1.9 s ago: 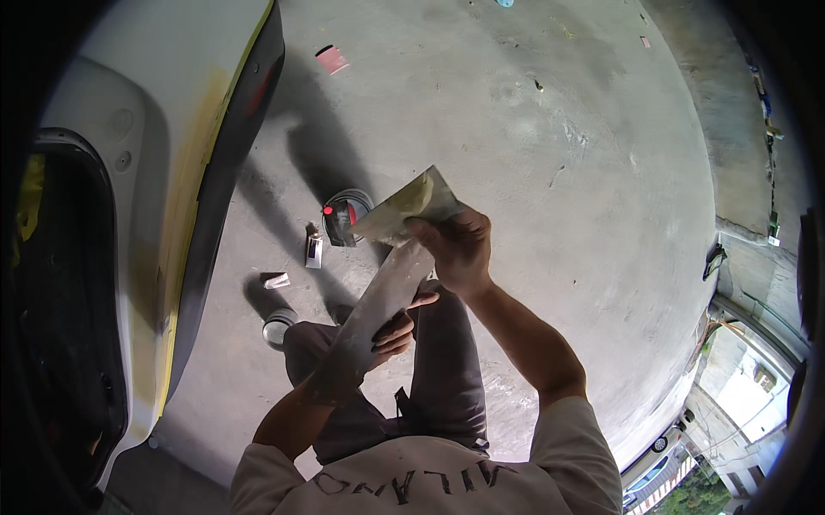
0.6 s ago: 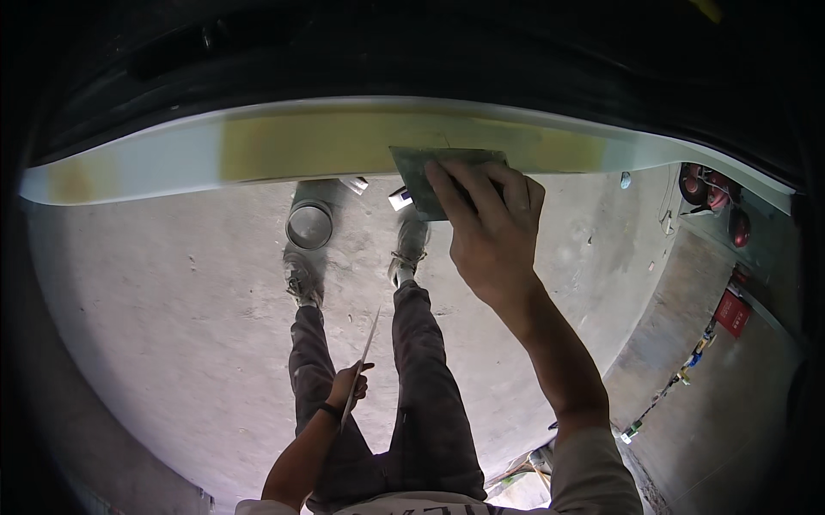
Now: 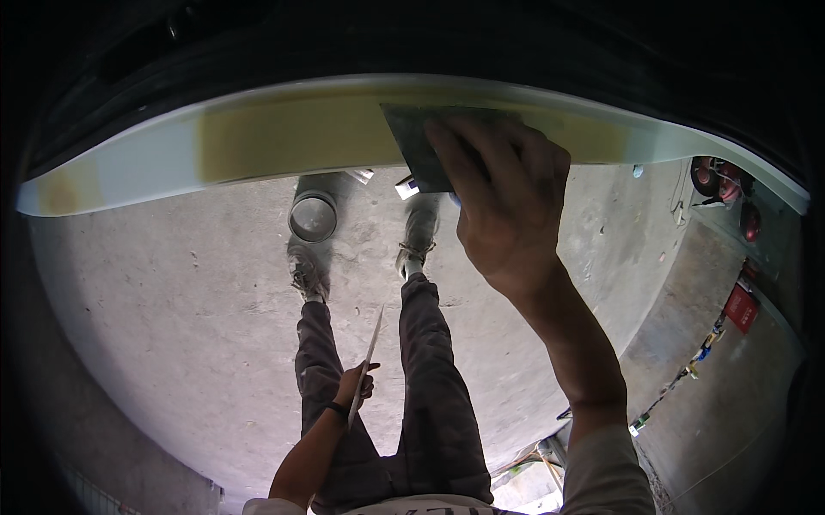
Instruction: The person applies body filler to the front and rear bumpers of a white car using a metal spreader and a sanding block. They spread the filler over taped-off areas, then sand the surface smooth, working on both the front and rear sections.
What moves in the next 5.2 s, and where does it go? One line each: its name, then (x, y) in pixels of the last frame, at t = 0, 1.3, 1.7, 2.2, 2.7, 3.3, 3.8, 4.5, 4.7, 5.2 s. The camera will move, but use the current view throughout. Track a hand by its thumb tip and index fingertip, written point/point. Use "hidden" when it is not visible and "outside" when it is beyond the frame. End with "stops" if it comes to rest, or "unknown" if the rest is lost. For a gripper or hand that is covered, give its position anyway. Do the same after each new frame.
small metal filler spreader: (445, 147) (476, 155) (488, 155) (524, 186) (523, 196) (544, 144) (463, 186) (436, 198) (433, 148) (407, 137)
right hand: (467, 179)/(442, 141) (496, 180)/(473, 143) (506, 186)/(488, 147) (533, 199)/(517, 165) (528, 218)/(519, 181) (563, 177)/(547, 145) (471, 222)/(454, 187) (446, 223)/(419, 185) (451, 179)/(418, 137) (438, 170)/(402, 130)

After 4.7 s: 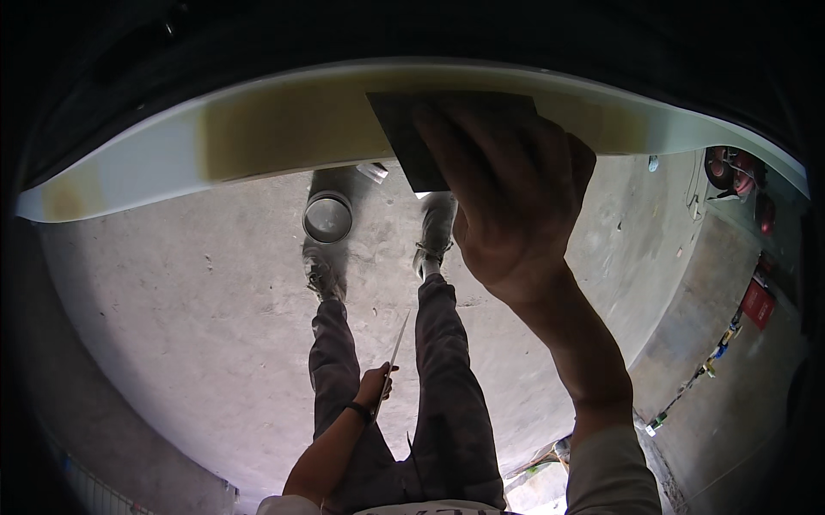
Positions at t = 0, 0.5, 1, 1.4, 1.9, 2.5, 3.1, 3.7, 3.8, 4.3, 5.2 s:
small metal filler spreader: (449, 139) (420, 128) (464, 180) (537, 177) (570, 154) (536, 357) (591, 221) (587, 241) (593, 224) (574, 239) (578, 231)
long metal scraper blade: (392, 364) (394, 362) (388, 364) (386, 363) (392, 360) (481, 293) (520, 147) (507, 178) (508, 153) (489, 173) (515, 164)
left hand: (387, 360)/(400, 369) (389, 359)/(401, 367) (385, 359)/(398, 368) (385, 358)/(397, 367) (393, 353)/(404, 361) (444, 331)/(467, 295) (330, 174)/(410, 121) (351, 201)/(420, 148) (326, 184)/(406, 132) (322, 202)/(406, 151) (316, 197)/(413, 144)
right hand: (469, 172)/(433, 128) (455, 163)/(415, 120) (474, 212)/(452, 171) (533, 218)/(522, 176) (576, 189)/(563, 150) (535, 328)/(530, 284) (617, 179)/(597, 128) (616, 195)/(589, 144) (624, 180)/(599, 128) (606, 202)/(583, 150) (604, 201)/(592, 152)

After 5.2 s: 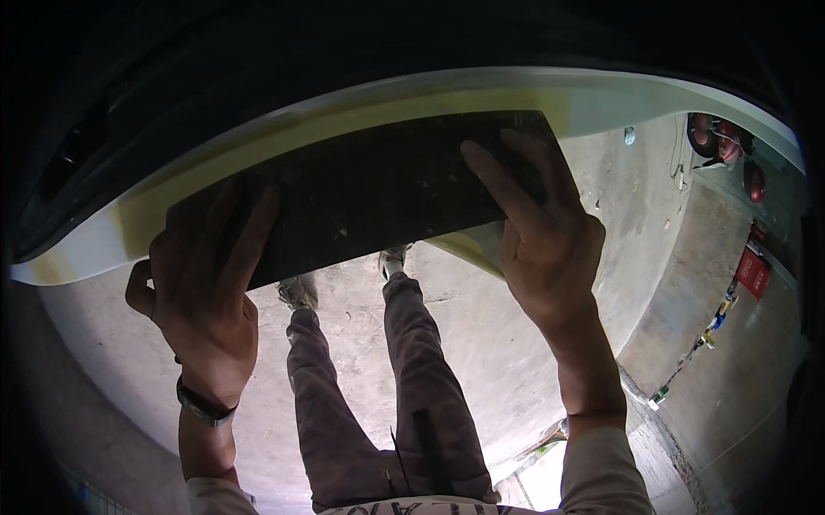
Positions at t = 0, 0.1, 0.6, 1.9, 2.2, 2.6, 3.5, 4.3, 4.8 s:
small metal filler spreader: (474, 246) (479, 265) (462, 231) (465, 227) (475, 268) (480, 241) (479, 285) (501, 317) (466, 338)
long metal scraper blade: (374, 191) (372, 214) (317, 180) (321, 172) (339, 224) (321, 193) (357, 256) (387, 325) (407, 324)
left hand: (207, 257)/(265, 199) (226, 272)/(277, 221) (178, 249)/(218, 187) (167, 251)/(218, 184) (213, 287)/(247, 232) (171, 273)/(217, 211) (235, 307)/(273, 258) (357, 368)/(352, 330) (373, 381)/(374, 348)
right hand: (516, 204)/(479, 153) (517, 221)/(477, 172) (517, 171)/(464, 128) (525, 162)/(465, 118) (518, 214)/(470, 174) (529, 176)/(476, 137) (499, 236)/(464, 206) (508, 313)/(503, 301) (463, 371)/(446, 360)

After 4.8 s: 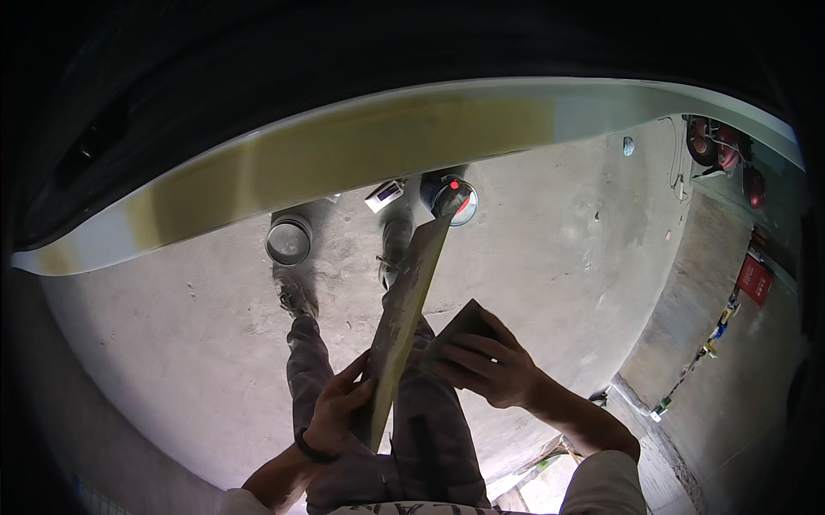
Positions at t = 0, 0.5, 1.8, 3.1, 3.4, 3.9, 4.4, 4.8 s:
small metal filler spreader: (459, 341) (501, 129) (277, 204) (346, 309) (455, 200) (432, 201) (284, 298) (407, 204)
long metal scraper blade: (402, 328) (391, 326) (324, 345) (303, 315) (299, 320) (292, 321) (271, 324) (275, 318)
left hand: (368, 382)/(371, 351) (365, 382)/(366, 354) (296, 388)/(310, 366) (260, 373)/(283, 346) (267, 369)/(284, 345) (260, 371)/(278, 347) (242, 367)/(261, 340) (243, 368)/(264, 343)
right hand: (456, 374)/(438, 362) (520, 156)/(483, 124) (268, 243)/(248, 205) (355, 325)/(344, 303) (445, 235)/(457, 201) (419, 230)/(429, 196) (287, 320)/(269, 301) (409, 237)/(416, 203)

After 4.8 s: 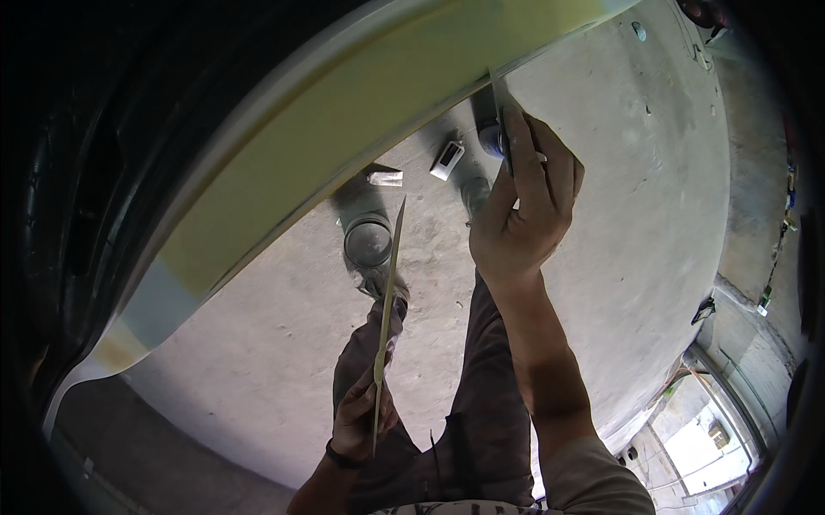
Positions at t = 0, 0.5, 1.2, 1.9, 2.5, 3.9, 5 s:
small metal filler spreader: (500, 122) (520, 125) (332, 272) (564, 78) (618, 18) (642, 197) (610, 340)
long metal scraper blade: (387, 322) (385, 326) (375, 379) (419, 318) (497, 276) (613, 263) (582, 353)
left hand: (368, 389)/(383, 354) (369, 388)/(381, 355) (363, 390)/(378, 358) (403, 383)/(415, 351) (487, 344)/(487, 315) (539, 348)/(541, 302) (517, 406)/(537, 383)
right hand: (517, 162)/(512, 115) (516, 156)/(520, 115) (342, 307)/(303, 280) (569, 119)/(570, 74) (644, 49)/(624, 10) (652, 192)/(649, 166) (621, 336)/(625, 307)

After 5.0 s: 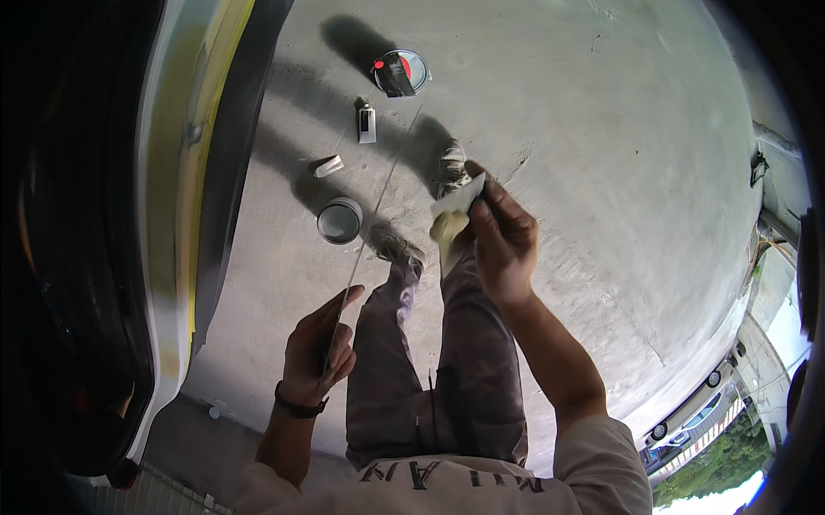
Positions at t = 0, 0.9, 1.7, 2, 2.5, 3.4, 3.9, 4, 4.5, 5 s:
small metal filler spreader: (458, 219) (459, 181) (508, 131) (503, 93) (501, 311) (466, 500) outside outside outside outside
long metal scraper blade: (362, 247) (337, 193) (331, 183) stops
black mixing plate with red dot: (392, 76) (392, 76) (393, 90) (463, 74) (453, 265) outside outside outside outside (177, 507)
left hand: (325, 314)/(364, 290) (326, 223)/(321, 222) (389, 101)/(385, 116) (441, 109)/(447, 106) (422, 277)/(448, 248) outside outside outside outside (180, 499)/(173, 486)
right hand: (472, 209)/(467, 172) (472, 174)/(456, 152) (520, 123)/(512, 102) (513, 120)/(500, 91) (475, 351)/(459, 353) (468, 502)/(468, 483) outside outside outside outside

